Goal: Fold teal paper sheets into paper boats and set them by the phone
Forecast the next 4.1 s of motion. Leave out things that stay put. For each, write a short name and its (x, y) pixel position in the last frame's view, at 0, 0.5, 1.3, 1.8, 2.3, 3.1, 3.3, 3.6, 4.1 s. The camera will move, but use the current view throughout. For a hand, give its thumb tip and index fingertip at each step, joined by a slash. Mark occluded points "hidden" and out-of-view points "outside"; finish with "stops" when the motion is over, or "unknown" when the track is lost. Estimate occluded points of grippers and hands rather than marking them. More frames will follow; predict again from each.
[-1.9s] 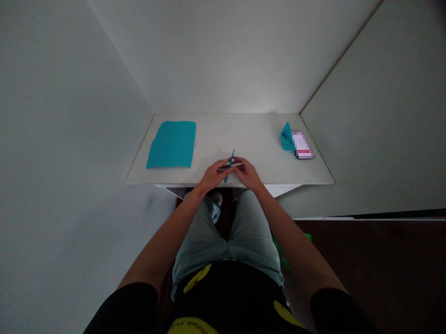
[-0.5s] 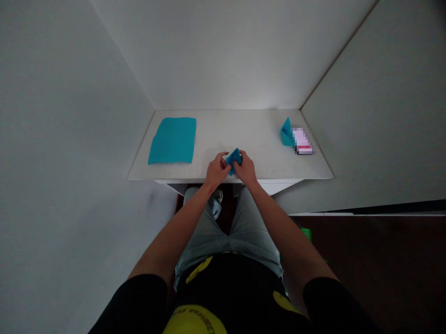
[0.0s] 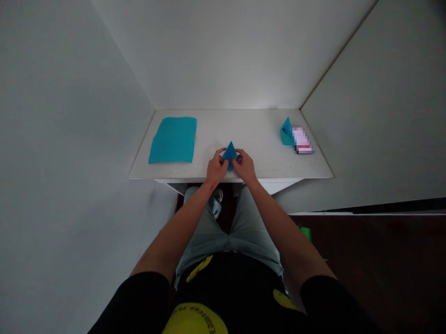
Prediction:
folded teal paper boat: (230, 155) (231, 157) (233, 156) (232, 161) (230, 164) (233, 169) (235, 172) (275, 145) (283, 139)
left hand: (225, 161)/(226, 149) (232, 159)/(227, 159) (219, 148)/(219, 152) (227, 166)/(226, 156) (233, 179)/(232, 162) (219, 165)/(218, 163) (222, 163)/(219, 156) stops
right hand: (233, 159)/(232, 152) (235, 159)/(237, 156) (247, 147)/(246, 155) (246, 155)/(249, 154) (232, 174)/(232, 161) (244, 171)/(245, 169) (249, 178)/(250, 177) (282, 156)/(281, 157) (278, 153)/(284, 146)

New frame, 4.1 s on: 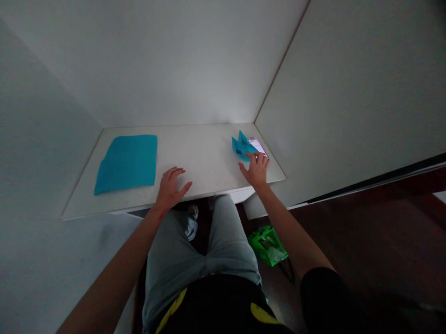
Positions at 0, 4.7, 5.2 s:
teal paper sheet: (129, 163) (190, 179) (190, 179)
left hand: (189, 183)/(184, 173) outside/(167, 283) unknown
right hand: (241, 163)/(245, 156) (210, 186)/(210, 177) (210, 187)/(210, 177)

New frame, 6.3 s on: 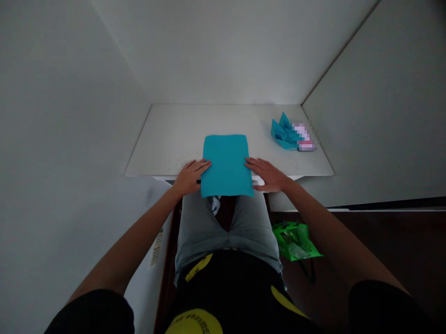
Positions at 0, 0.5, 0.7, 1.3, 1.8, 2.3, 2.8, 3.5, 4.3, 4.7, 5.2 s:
teal paper sheet: (226, 165) (225, 159) (227, 152) (235, 148) (229, 156) (228, 167) (228, 164) (224, 158) stops
left hand: (204, 183)/(211, 165) (206, 171)/(207, 166) (209, 165)/(206, 166) (218, 150)/(213, 143) (212, 152)/(212, 149) (204, 152)/(210, 150) (228, 162)/(227, 148) (228, 165)/(228, 153) (230, 168)/(229, 154) (229, 168)/(234, 159) (230, 168)/(232, 160)
right hand: (250, 187)/(243, 165) (247, 165)/(245, 166) (253, 162)/(252, 163) (252, 146)/(251, 141) (251, 152)/(251, 151) (253, 153)/(246, 152) (231, 164)/(229, 155) (232, 180)/(239, 159) (235, 164)/(244, 162) (240, 161)/(248, 155) (238, 157)/(240, 152)

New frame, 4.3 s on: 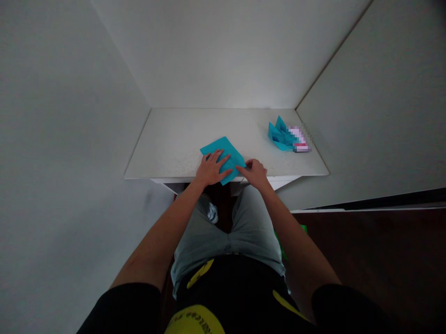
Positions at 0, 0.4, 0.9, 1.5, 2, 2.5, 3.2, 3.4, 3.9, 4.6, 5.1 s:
teal paper sheet: (224, 161) (228, 161) (225, 160) (224, 160) (230, 156) (229, 163) (226, 158) (229, 159) (227, 173) (229, 172) (229, 167)
left hand: (230, 170)/(229, 156) (229, 169)/(234, 161) (231, 170)/(232, 161) (229, 170)/(230, 159) (228, 167)/(229, 162) (218, 163)/(222, 162) (224, 166)/(226, 161) (221, 164)/(227, 161) (223, 162)/(228, 168) (223, 172)/(225, 169) (232, 183)/(230, 169)
right hand: (235, 166)/(244, 164) (240, 163)/(248, 157) (238, 159)/(239, 153) (233, 170)/(233, 160) (226, 183)/(231, 168) (237, 184)/(234, 170) (232, 170)/(229, 163) (235, 178)/(235, 164) (233, 183)/(232, 162) (241, 168)/(240, 165) (238, 174)/(231, 167)

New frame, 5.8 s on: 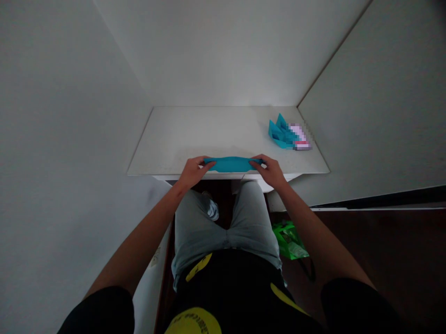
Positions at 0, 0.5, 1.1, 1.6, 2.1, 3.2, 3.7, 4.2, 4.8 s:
left hand: (214, 163)/(214, 164) (232, 166)/(232, 157) (233, 170)/(240, 168) (235, 168)/(240, 161) (225, 181)/(225, 164) (213, 167)/(210, 159) (212, 165)/(215, 163) (217, 176)/(220, 166) (212, 160)/(211, 162)
right hand: (250, 162)/(248, 161) (243, 159)/(251, 147) (244, 171)/(243, 170) (242, 167)/(242, 167) (246, 170)/(244, 163) (247, 164)/(245, 154) (246, 164)/(243, 159) (235, 187)/(227, 165) (246, 164)/(246, 164)

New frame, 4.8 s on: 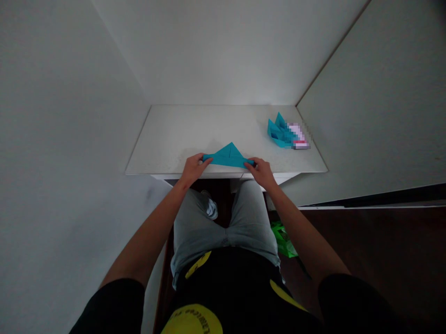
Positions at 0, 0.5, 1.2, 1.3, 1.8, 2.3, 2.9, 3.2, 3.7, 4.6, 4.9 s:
teal paper sheet: (229, 157) (228, 157) (228, 156) (227, 156) (230, 155) (231, 156) (227, 159) (231, 163) (231, 165) (231, 170) (231, 170)
left hand: (211, 160)/(209, 162) (214, 164)/(213, 163) (214, 164)/(215, 165) (215, 164)/(216, 165) (231, 163)/(224, 151) (224, 157)/(225, 150) (216, 157)/(222, 153) (219, 163)/(223, 160) (220, 161)/(218, 163) (219, 170)/(228, 165) (224, 176)/(225, 169)
right hand: (245, 164)/(245, 163) (244, 163)/(243, 162) (241, 162)/(243, 160) (242, 161)/(243, 160) (242, 156)/(242, 155) (234, 155)/(239, 144) (238, 159)/(229, 152) (242, 164)/(238, 160) (242, 161)/(244, 162) (239, 180)/(236, 169) (242, 170)/(240, 169)

